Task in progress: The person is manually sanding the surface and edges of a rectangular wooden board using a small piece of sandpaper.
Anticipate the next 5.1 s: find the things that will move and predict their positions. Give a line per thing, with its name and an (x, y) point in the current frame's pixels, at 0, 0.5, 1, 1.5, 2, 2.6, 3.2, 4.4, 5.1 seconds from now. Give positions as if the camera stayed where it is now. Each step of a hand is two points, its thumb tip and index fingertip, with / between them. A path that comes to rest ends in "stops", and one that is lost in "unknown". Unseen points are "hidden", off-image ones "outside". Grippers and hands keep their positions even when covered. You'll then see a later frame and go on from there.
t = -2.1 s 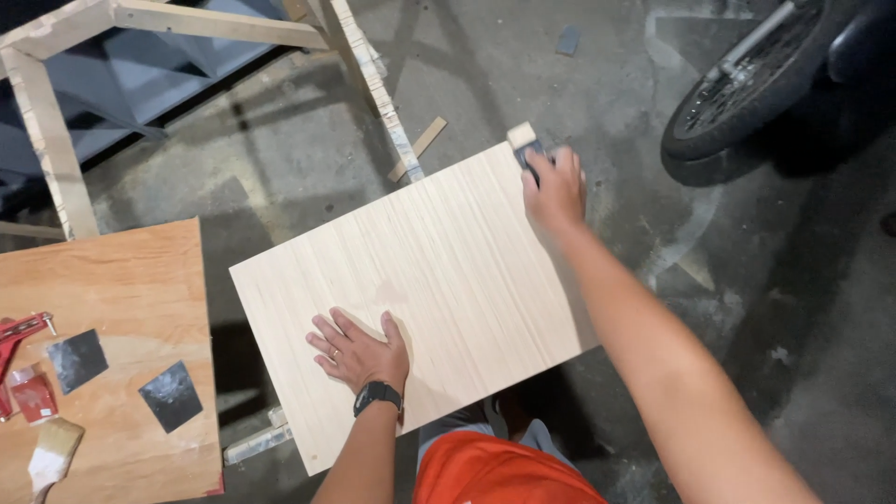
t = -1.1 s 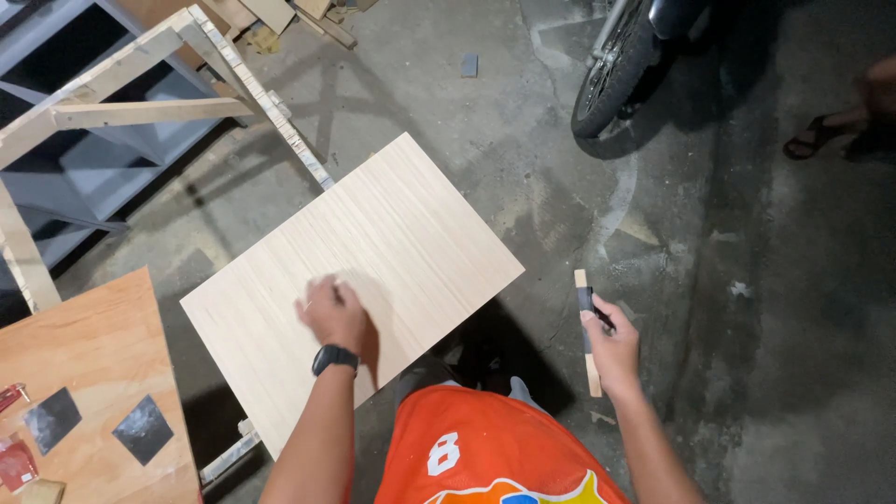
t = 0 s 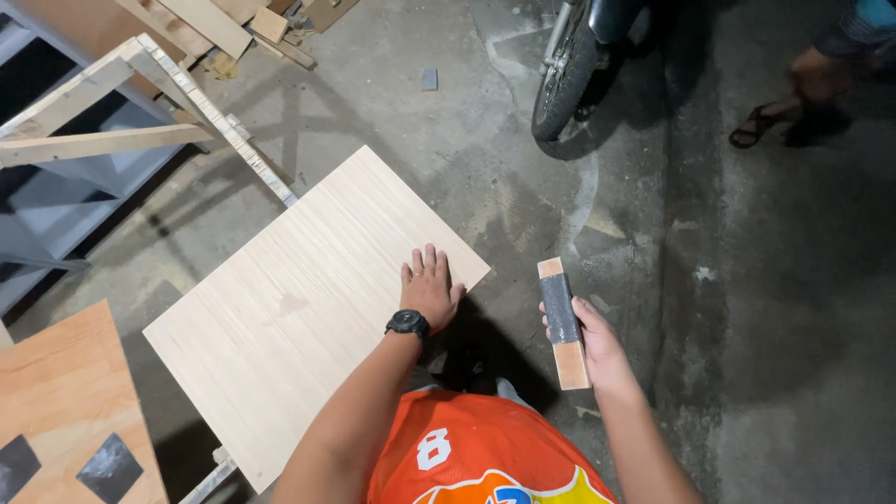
wooden sanding block wrapped in dark sandpaper: (563, 321) (555, 316) (535, 305) (474, 296) (449, 312) (379, 311) (408, 342) (359, 289) (294, 371)
left hand: (463, 284)/(441, 254) (434, 267)/(444, 257) (410, 286)/(409, 278) (325, 355)/(317, 353) (288, 384)/(284, 379) (272, 411)/(265, 404) (289, 403)/(268, 387) (300, 431)/(285, 414) (197, 499)/(196, 496)
right hand: (570, 297)/(566, 303) (563, 294)/(559, 299) (538, 283)/(537, 288) (469, 277)/(470, 274) (433, 304)/(438, 288) (378, 318)/(376, 305) (405, 354)/(407, 338) (358, 302)/(359, 285) (302, 381)/(288, 369)

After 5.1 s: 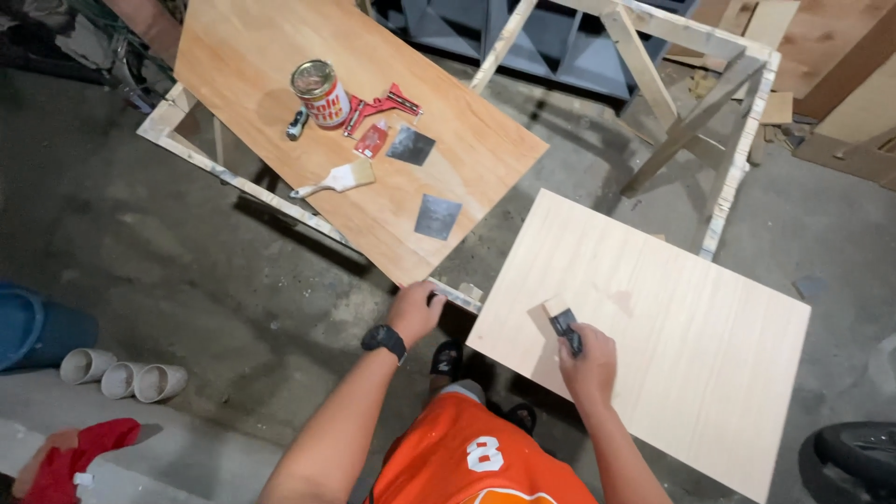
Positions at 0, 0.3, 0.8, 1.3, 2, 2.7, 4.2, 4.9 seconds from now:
wooden sanding block wrapped in dark sandpaper: (568, 330) (558, 323) (557, 320) (560, 325) (578, 322) (567, 345) (595, 363) (591, 374)
white-handled paintbrush: (339, 178) (339, 178) (350, 179) (344, 178) (570, 301) (784, 418) outside (836, 271)
left hand: (444, 297)/(441, 291) (372, 230)/(372, 238) (350, 197)/(346, 166) (354, 197)/(342, 167) (572, 303)/(557, 308) (545, 355)/(588, 331) (589, 361)/(596, 355) (569, 378)/(599, 358)
right hand: (560, 340)/(570, 326) (548, 332)/(560, 325) (554, 328)/(564, 320) (581, 334)/(574, 345) (551, 342)/(576, 320) (779, 424)/(785, 421) outside (826, 268)/(826, 267)

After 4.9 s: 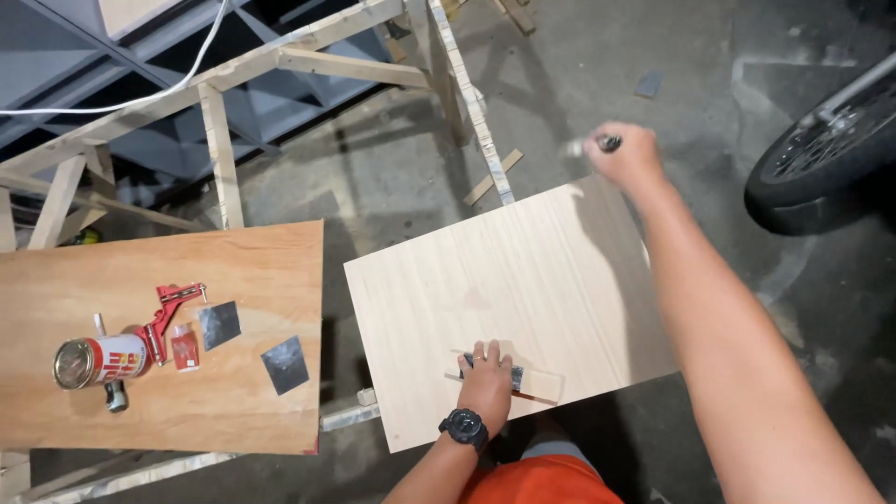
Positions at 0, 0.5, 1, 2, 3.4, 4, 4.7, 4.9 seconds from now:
wooden sanding block wrapped in dark sandpaper: (510, 377) (515, 378) (517, 379) (517, 374) (485, 391) (479, 394) stops
white-handled paintbrush: (594, 146) (681, 326) (725, 394) (719, 399) (704, 464) (538, 197) outside (643, 439)
left hand: (494, 398)/(505, 356) (501, 392)/(506, 363) (499, 388)/(506, 367) (504, 384)/(509, 359) (480, 398)/(481, 372) (474, 398)/(482, 378) (473, 390)/(482, 369) (472, 391)/(481, 370)
right hand: (588, 144)/(590, 141) (680, 344)/(680, 329) (733, 393)/(730, 394) (727, 405)/(724, 398) (707, 467)/(710, 458) (539, 192)/(538, 188) outside (647, 435)/(650, 430)

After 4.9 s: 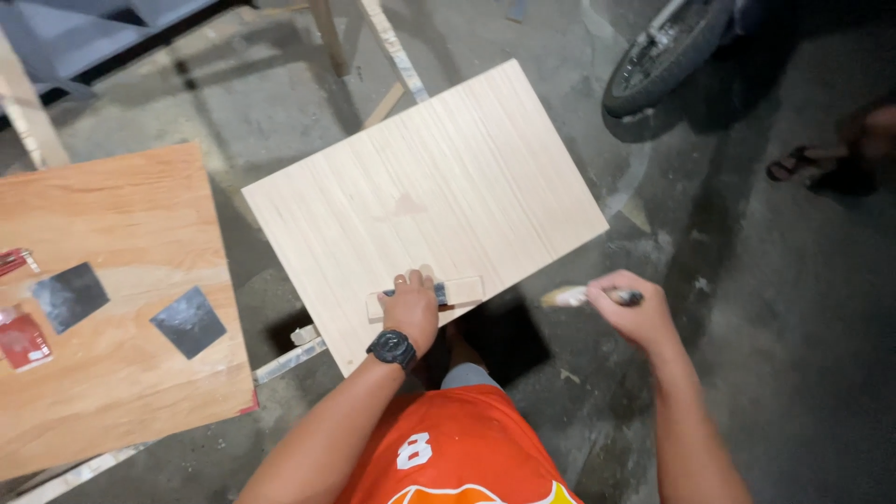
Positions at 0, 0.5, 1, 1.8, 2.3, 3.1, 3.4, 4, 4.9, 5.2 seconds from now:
wooden sanding block wrapped in dark sandpaper: (431, 297) (425, 296) (432, 299) (365, 359) (374, 320) (430, 284) (443, 280) (607, 234) (649, 257) (651, 236)
white-handled paintbrush: (588, 297) (429, 72) (584, 287) (290, 334) (156, 387) (120, 400) stops
left hand: (421, 304)/(425, 283) (424, 311)/(422, 278) (424, 306)/(426, 282) (295, 329)/(322, 318) (161, 402)/(169, 400) (163, 407)/(164, 405) (339, 366)/(338, 349) (550, 287)/(540, 256) (529, 171)/(508, 138) (565, 245)/(571, 215)
right hand: (590, 293)/(591, 289) (432, 68)/(429, 67) (592, 300)/(590, 292) (295, 377)/(282, 364) (355, 332)/(346, 314) (419, 283)/(426, 265) (442, 267)/(434, 267) (623, 223)/(614, 218) (668, 245)/(652, 238) (671, 224)/(661, 218)

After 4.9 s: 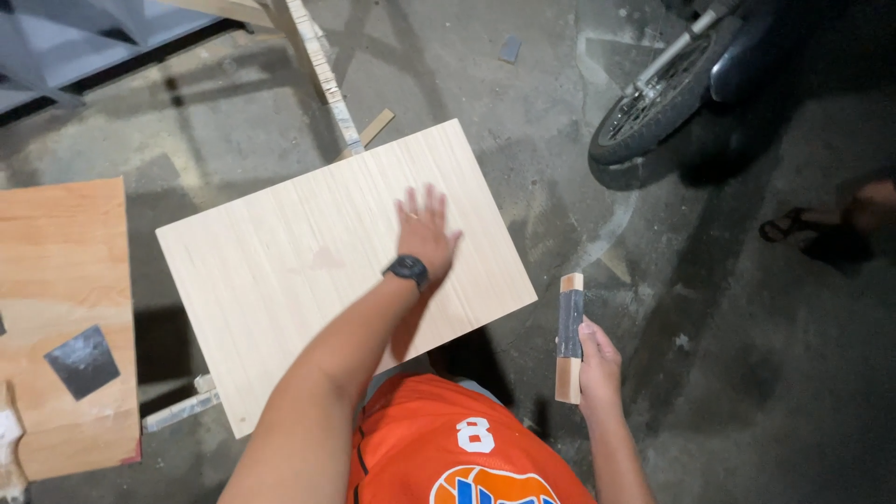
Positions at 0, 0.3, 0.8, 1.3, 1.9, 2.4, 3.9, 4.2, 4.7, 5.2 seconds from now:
wooden sanding block wrapped in dark sandpaper: (570, 335) (575, 312) (515, 304) (435, 277) (521, 299) (425, 313) (347, 146) (377, 231) (363, 228) (382, 271)
left hand: (461, 231)/(444, 195) (490, 310)/(502, 279) (308, 288)/(303, 304) (371, 322)/(352, 299) (402, 268)/(389, 236) (320, 356)/(247, 313) (318, 368)/(242, 315) (309, 366)/(236, 312) stops
right hand: (585, 327)/(575, 315) (589, 305)/(585, 295) (516, 295)/(517, 281) (434, 288)/(435, 267) (521, 314)/(528, 294) (428, 327)/(423, 305) (349, 161)/(350, 146) (376, 243)/(382, 230) (365, 239)/(366, 225) (385, 287)/(387, 273)

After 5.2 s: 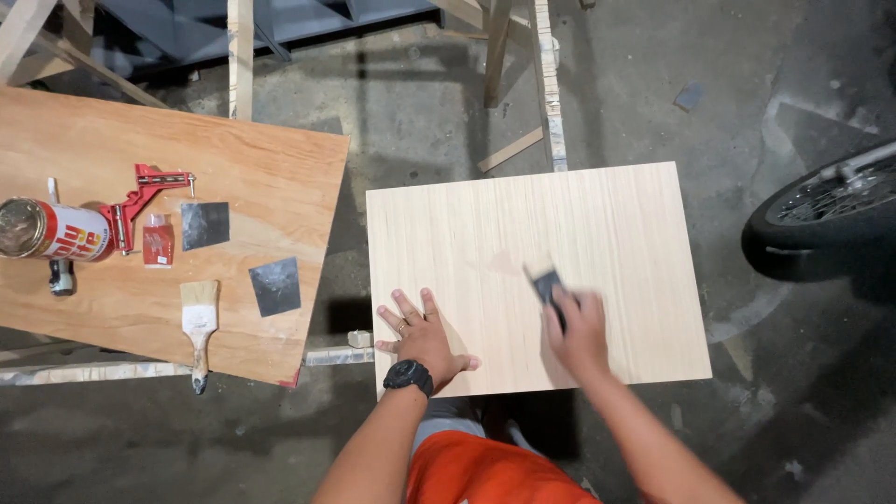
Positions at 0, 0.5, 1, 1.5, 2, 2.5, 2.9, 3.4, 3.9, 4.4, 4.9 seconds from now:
wooden sanding block wrapped in dark sandpaper: (552, 293) (533, 171) (562, 335) (543, 166) (543, 248) (550, 252) (556, 333) (552, 322) (553, 242) (562, 290) (550, 265)
right hand: (550, 310)/(556, 296) (532, 186)/(536, 173) (560, 353)/(566, 337) (541, 182)/(546, 168) (544, 263)/(547, 249) (551, 269)/(556, 256) (555, 347)/(560, 335) (547, 338)/(555, 323) (550, 254)/(559, 244) (557, 306)/(568, 296) (543, 277)/(555, 267)

